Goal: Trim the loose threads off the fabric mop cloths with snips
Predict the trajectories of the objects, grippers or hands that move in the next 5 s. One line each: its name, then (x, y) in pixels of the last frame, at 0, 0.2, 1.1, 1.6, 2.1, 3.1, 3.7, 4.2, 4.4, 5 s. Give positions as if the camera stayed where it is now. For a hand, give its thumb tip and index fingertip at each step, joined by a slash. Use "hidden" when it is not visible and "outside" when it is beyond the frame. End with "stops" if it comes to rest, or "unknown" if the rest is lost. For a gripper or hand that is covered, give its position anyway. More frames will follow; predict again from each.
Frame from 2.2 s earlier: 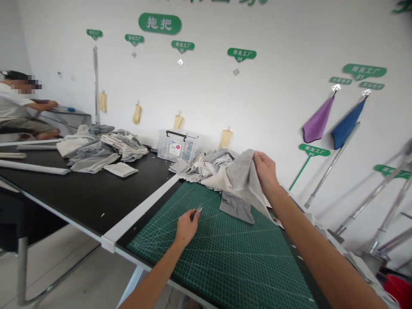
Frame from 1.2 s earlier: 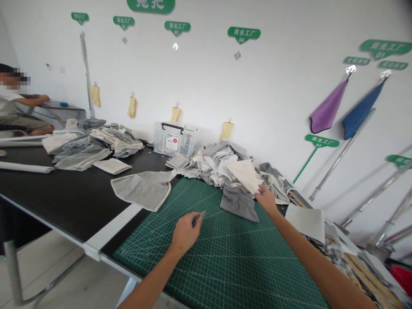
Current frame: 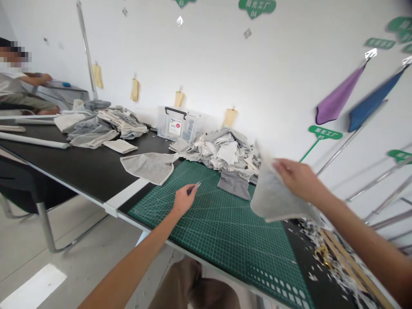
blue thread snips: (193, 188) (192, 188) (199, 191) (226, 201) (235, 210) (224, 195) stops
cream cloth with grey underside: (277, 196) (242, 251) (240, 232) (241, 236) stops
left hand: (196, 187)/(197, 186) (195, 187)/(195, 186) (202, 193)/(202, 190) (233, 203)/(234, 201) (240, 215)/(240, 215) (229, 197)/(228, 194) stops
right hand: (272, 165)/(268, 165) (241, 226)/(231, 215) (236, 216)/(232, 209) (242, 217)/(239, 209) (249, 215)/(245, 210) (262, 210)/(258, 210) (290, 223)/(285, 218) (234, 217)/(230, 215) (240, 212)/(238, 213) (325, 252)/(316, 246)

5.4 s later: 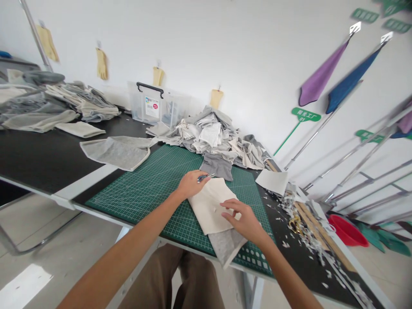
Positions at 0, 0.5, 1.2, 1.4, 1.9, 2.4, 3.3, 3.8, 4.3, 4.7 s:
blue thread snips: (204, 178) (205, 178) (210, 190) (211, 196) (215, 201) (218, 205) (216, 201) stops
left hand: (209, 178)/(209, 175) (209, 178)/(209, 176) (214, 194)/(215, 193) (215, 200)/(217, 199) (219, 206)/(221, 205) (221, 210)/(223, 208) (220, 205)/(221, 204) stops
right hand: (225, 212)/(221, 206) (240, 197)/(237, 198) (280, 213)/(278, 208) (261, 201)/(257, 197) (233, 189)/(229, 187) stops

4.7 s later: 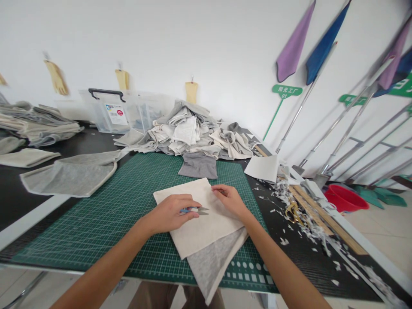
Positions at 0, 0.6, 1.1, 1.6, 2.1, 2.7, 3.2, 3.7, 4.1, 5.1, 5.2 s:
blue thread snips: (194, 210) (194, 221) (195, 230) (199, 239) (192, 204) (194, 199) (168, 199) (137, 189) (136, 188) (140, 190) (142, 191)
cream cloth with grey underside: (203, 230) (203, 230) (203, 230) (203, 230) (203, 230) (203, 230) (203, 230) (197, 223) (205, 217) (79, 146) (86, 167)
left hand: (198, 215)/(201, 211) (198, 225)/(201, 224) (199, 237)/(205, 230) (202, 245)/(206, 241) (194, 208)/(196, 203) (199, 201)/(200, 199) (174, 200)/(176, 192) (142, 186)/(146, 187) (137, 185)/(144, 186) (139, 190)/(144, 190) (139, 191)/(144, 190)
right hand: (215, 192)/(211, 189) (215, 192)/(211, 189) (215, 191)/(211, 189) (215, 191)/(212, 188) (215, 191)/(212, 187) (215, 191)/(211, 187) (215, 191)/(212, 185) (200, 216)/(203, 198) (214, 198)/(209, 201) (69, 113)/(71, 113) (90, 132)/(92, 131)

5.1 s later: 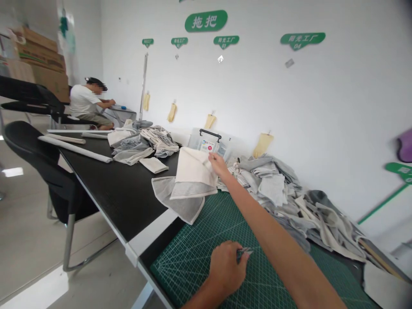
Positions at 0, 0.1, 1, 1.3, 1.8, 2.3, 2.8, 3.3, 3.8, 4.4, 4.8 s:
blue thread snips: (243, 251) (245, 253) (247, 258) (246, 257) (246, 257) (246, 258) (246, 261) (248, 261) outside outside (298, 297)
cream cloth with grey underside: (194, 174) (187, 191) stops
white cloth: (272, 189) (272, 189) (272, 189) (274, 186) (316, 185) (348, 253) outside outside outside stops
left hand: (247, 254)/(244, 251) (247, 254)/(244, 252) (251, 257)/(249, 256) (249, 256)/(248, 255) (252, 258)/(250, 256) (256, 260)/(251, 258) (256, 264)/(249, 258) (257, 264)/(252, 257) outside outside outside/(311, 303)
right hand: (211, 156)/(208, 154) (212, 170)/(210, 168) (293, 220)/(297, 209) (277, 199)/(274, 188) (348, 169)/(336, 163) (399, 237)/(370, 230) unknown

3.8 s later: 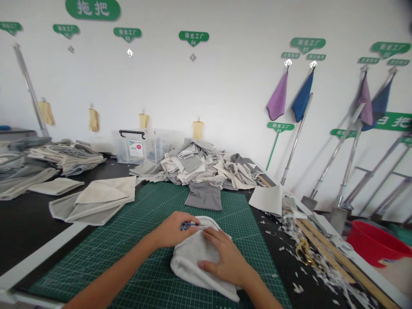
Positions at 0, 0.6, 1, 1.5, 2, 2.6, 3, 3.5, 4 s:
blue thread snips: (192, 226) (187, 233) (185, 227) (180, 220) stops
left hand: (197, 229)/(201, 226) (192, 237)/(197, 234) (190, 229)/(194, 226) (187, 220)/(191, 218) (187, 220)/(191, 218) stops
right hand: (202, 270)/(203, 233) (218, 235)/(210, 233) (213, 240)/(207, 240) (198, 243)/(195, 244) (192, 251)/(193, 255) (269, 242)/(268, 245) (320, 269)/(316, 268) (286, 260)/(283, 254) (212, 274)/(210, 265)

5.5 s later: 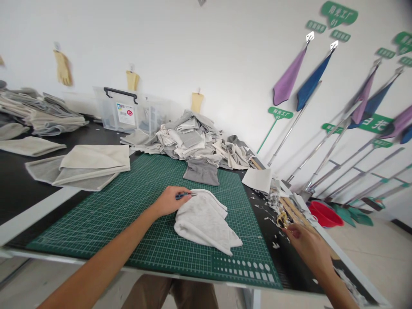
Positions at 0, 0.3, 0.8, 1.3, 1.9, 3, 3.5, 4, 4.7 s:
white cloth: (205, 221) (205, 221) (205, 221) (205, 221) (205, 221) (205, 221) (217, 225) (219, 227) (220, 227)
right hand: (286, 229)/(287, 229) (281, 226)/(277, 222) (220, 232)/(218, 227) (227, 225)/(224, 229) (298, 228)/(292, 224) (225, 235)/(224, 239) (249, 225)/(247, 229) (259, 236)/(257, 237) (294, 234)/(291, 228)

